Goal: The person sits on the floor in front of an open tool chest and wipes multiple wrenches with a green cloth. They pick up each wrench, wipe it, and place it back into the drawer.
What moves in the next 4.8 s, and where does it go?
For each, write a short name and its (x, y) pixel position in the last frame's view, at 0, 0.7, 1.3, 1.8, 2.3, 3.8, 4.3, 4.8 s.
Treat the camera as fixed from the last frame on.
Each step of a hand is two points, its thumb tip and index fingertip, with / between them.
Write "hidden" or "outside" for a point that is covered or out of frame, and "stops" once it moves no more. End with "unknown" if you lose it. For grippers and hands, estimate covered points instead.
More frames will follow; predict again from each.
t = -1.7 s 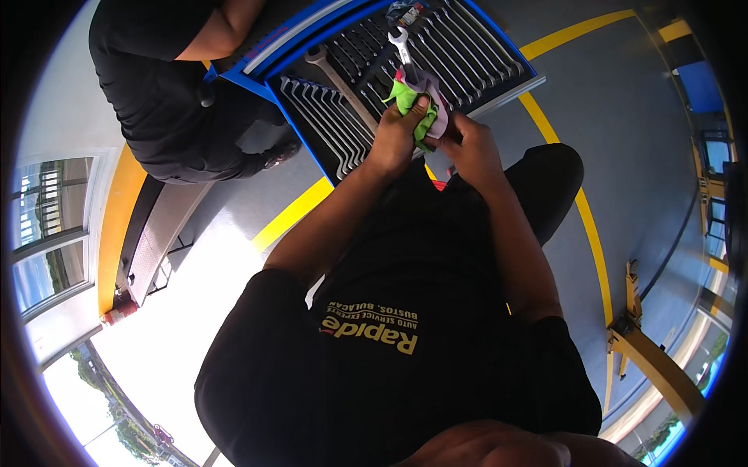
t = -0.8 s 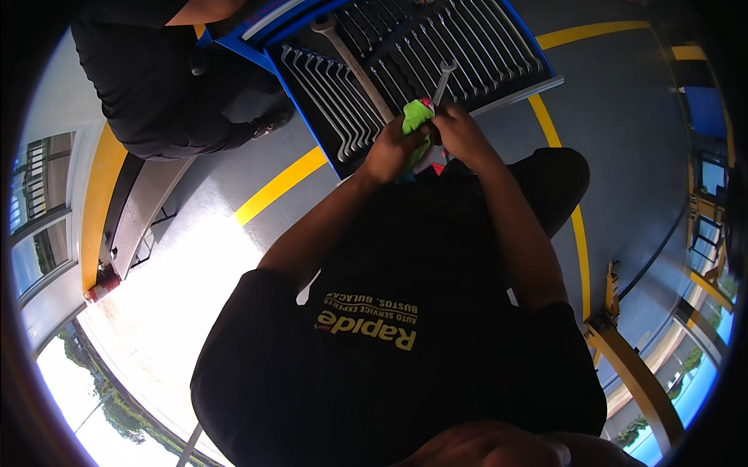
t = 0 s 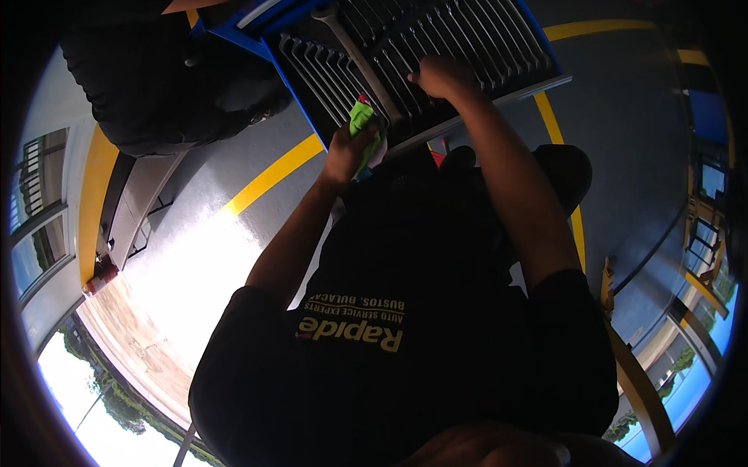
green multicolored cloth: (366, 131) (374, 137) (438, 105) (510, 105) (485, 50) (494, 161) (430, 118) (390, 145)
silver combination wrench: (409, 63) (409, 63) (449, 53) (473, 56) (464, 91) (513, 126) (455, 83) (436, 71)
left hand: (373, 129)/(375, 130) (381, 129)/(387, 133) (435, 109)/(452, 98) (506, 98)/(519, 97) (483, 27)/(490, 23) (499, 161)/(495, 156) (427, 113)/(434, 123) (388, 147)/(388, 141)
right hand: (405, 75)/(426, 79) (445, 108)/(456, 107) (486, 103)/(483, 107) (515, 170)/(522, 161) (511, 182)/(512, 185) (533, 146)/(519, 154) (452, 112)/(448, 107) (438, 78)/(443, 81)

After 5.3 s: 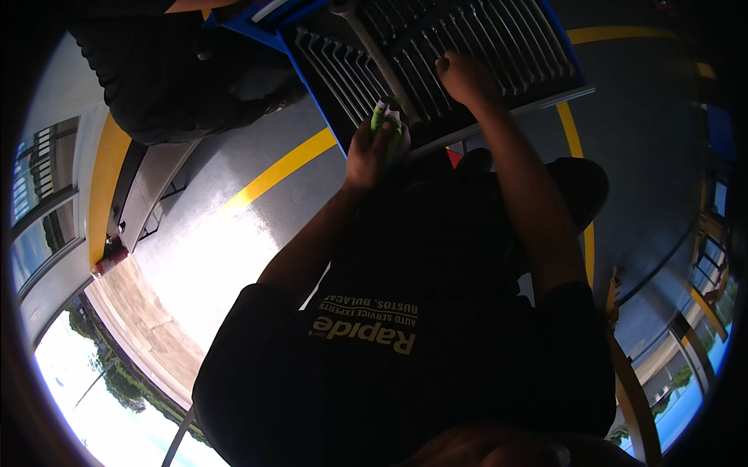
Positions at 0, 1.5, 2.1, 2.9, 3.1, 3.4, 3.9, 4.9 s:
green multicolored cloth: (389, 125) (391, 122) (392, 123) (461, 67) (448, 50) (448, 65) (471, 151) (520, 189)
silver combination wrench: (445, 62) (445, 62) (456, 70) (461, 110) (462, 107) (499, 107) (490, 148) (547, 155)
left hand: (389, 124)/(391, 122) (394, 126)/(394, 121) (387, 114)/(398, 115) (455, 41)/(471, 48) (446, 22)/(459, 30) (463, 59)/(446, 62) (462, 168)/(482, 153) (542, 178)/(535, 178)
right hand: (439, 60)/(449, 65) (481, 97)/(485, 92) (477, 100)/(483, 104) (472, 170)/(478, 169) (488, 173)/(493, 175) (555, 168)/(553, 173) (559, 167)/(557, 166) (573, 137)/(543, 136)

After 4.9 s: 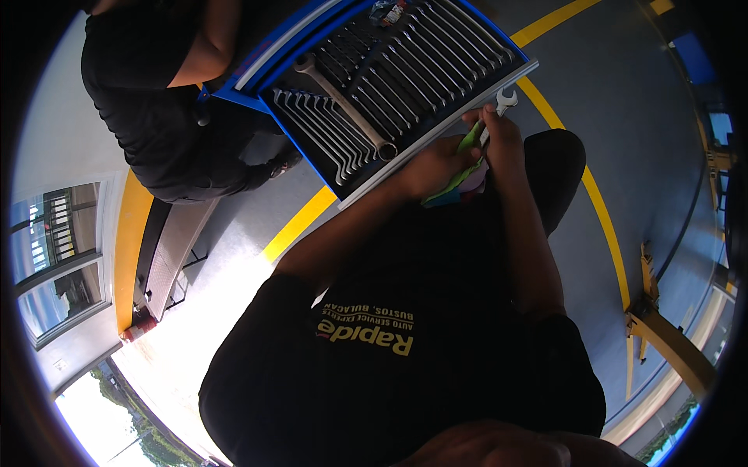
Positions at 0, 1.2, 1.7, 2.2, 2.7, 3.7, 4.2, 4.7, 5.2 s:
green multicolored cloth: (462, 169) (426, 164) (431, 132) (393, 126) (402, 130) (341, 116) (362, 145) (370, 139) (367, 141)
silver combination wrench: (483, 132) (436, 111) (399, 92) (366, 91) (380, 98) (410, 95) (398, 81) stops
left hand: (475, 150)/(476, 156) (442, 148)/(446, 136) (436, 121)/(440, 116) (383, 100)/(392, 102) (401, 110)/(408, 109) (340, 96)/(342, 100) (366, 133)/(363, 129) (374, 133)/(370, 131) (374, 136)/(368, 132)
right hand: (490, 103)/(469, 115) (433, 119)/(416, 108) (442, 145)/(447, 132) (424, 151)/(425, 151) (438, 152)/(442, 150) (445, 118)/(450, 124) (420, 101)/(430, 102) (422, 110)/(438, 106) (431, 106)/(445, 105)

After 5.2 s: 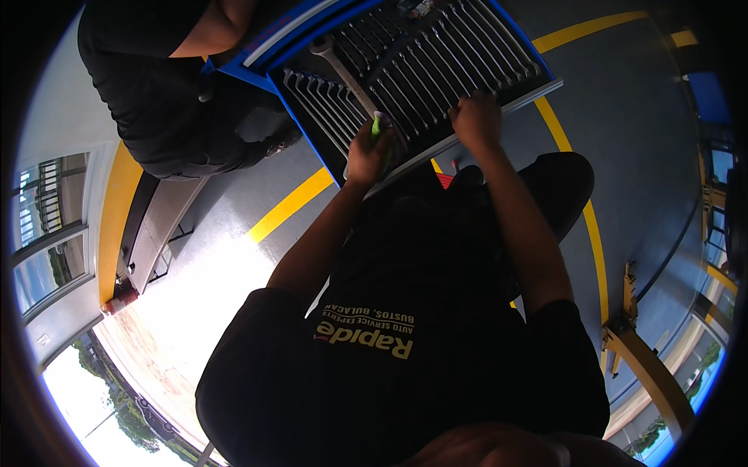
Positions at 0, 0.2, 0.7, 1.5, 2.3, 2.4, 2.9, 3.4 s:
green multicolored cloth: (383, 138) (382, 138) (416, 139) (386, 79) (375, 140) (381, 148) (372, 162) (423, 182)
silver combination wrench: (438, 77) (435, 80) (413, 99) (434, 131) (479, 164) (488, 167) (500, 167) (520, 187)
left hand: (393, 133)/(385, 128) (390, 133)/(385, 129) (405, 122)/(433, 120) (375, 56)/(390, 53) (376, 121)/(388, 112) (377, 130)/(394, 120) (383, 154)/(393, 142) (441, 178)/(437, 169)
right hand: (453, 110)/(466, 111) (452, 114)/(462, 111) (453, 136)/(450, 137) (439, 175)/(449, 177) (507, 165)/(508, 169) (516, 160)/(515, 164) (532, 148)/(524, 145) (539, 148)/(534, 153)

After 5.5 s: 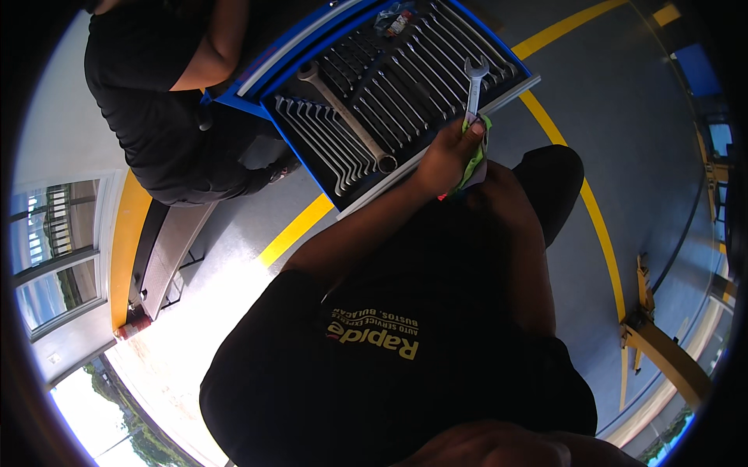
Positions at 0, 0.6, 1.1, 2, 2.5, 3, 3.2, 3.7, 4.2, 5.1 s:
green multicolored cloth: (473, 158) (422, 172) (379, 175) (362, 171) (363, 171) (343, 149) (379, 141) (344, 100) (320, 102) (338, 119)
silver combination wrench: (471, 117) (457, 129) (413, 77) (392, 79) (398, 83) stops
silver combination wrench: (424, 86) (424, 86) (424, 86) (424, 86) (424, 86) (409, 72) (402, 76) (365, 126) (374, 116) (394, 136)
left hand: (479, 123)/(483, 140) (444, 142)/(439, 166) (388, 154)/(390, 146) (362, 152)/(361, 151) (363, 149)/(364, 150) (313, 133)/(341, 120) (358, 124)/(387, 120) (323, 79)/(338, 80) (314, 83)/(314, 73) (330, 98)/(343, 92)
right hand: (476, 172)/(468, 175) (485, 101)/(466, 114) (404, 82)/(411, 95) (396, 90)/(413, 90) (419, 100)/(434, 98) (419, 91)/(431, 91) (417, 96)/(425, 107) (377, 159)/(384, 160) (429, 138)/(433, 154) (452, 160)/(456, 189)

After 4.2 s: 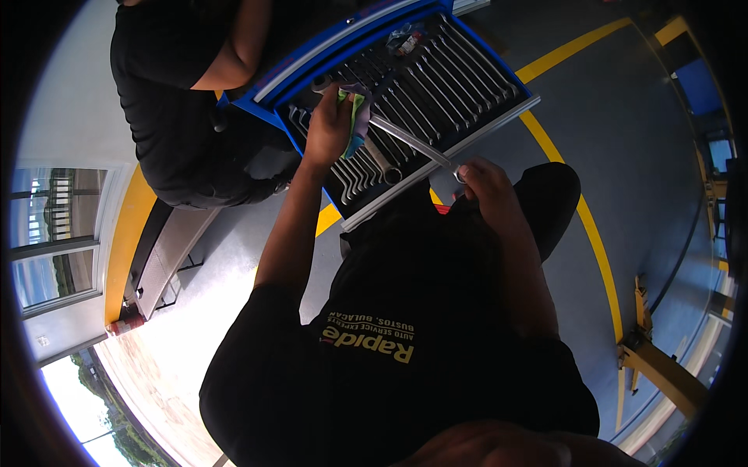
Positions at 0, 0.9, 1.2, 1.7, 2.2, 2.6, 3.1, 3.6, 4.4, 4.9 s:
green multicolored cloth: (354, 118) (374, 138) (340, 108) (459, 156) (442, 160) (470, 209) (439, 166) (403, 169) (405, 163) (396, 176)
silver combination wrench: (406, 138) (432, 160) (420, 154) (444, 118) (429, 128) (489, 167) (472, 116) (437, 82) (433, 91) (438, 98)
left hand: (351, 98)/(351, 87) (369, 115)/(381, 111) (327, 90)/(345, 78) (457, 132)/(466, 138) (436, 124)/(448, 140) (484, 188)/(484, 174) (438, 149)/(440, 154) (403, 151)/(403, 160) (406, 153)/(407, 158) (397, 155)/(399, 159)
right hand: (464, 165)/(465, 181) (484, 188)/(485, 216) (468, 189)/(461, 220) (459, 179)/(458, 172) (458, 194)/(458, 186) (489, 156)/(473, 167) (453, 133)/(445, 139) (443, 98)/(448, 105) (439, 108)/(456, 110) (460, 124)/(466, 120)

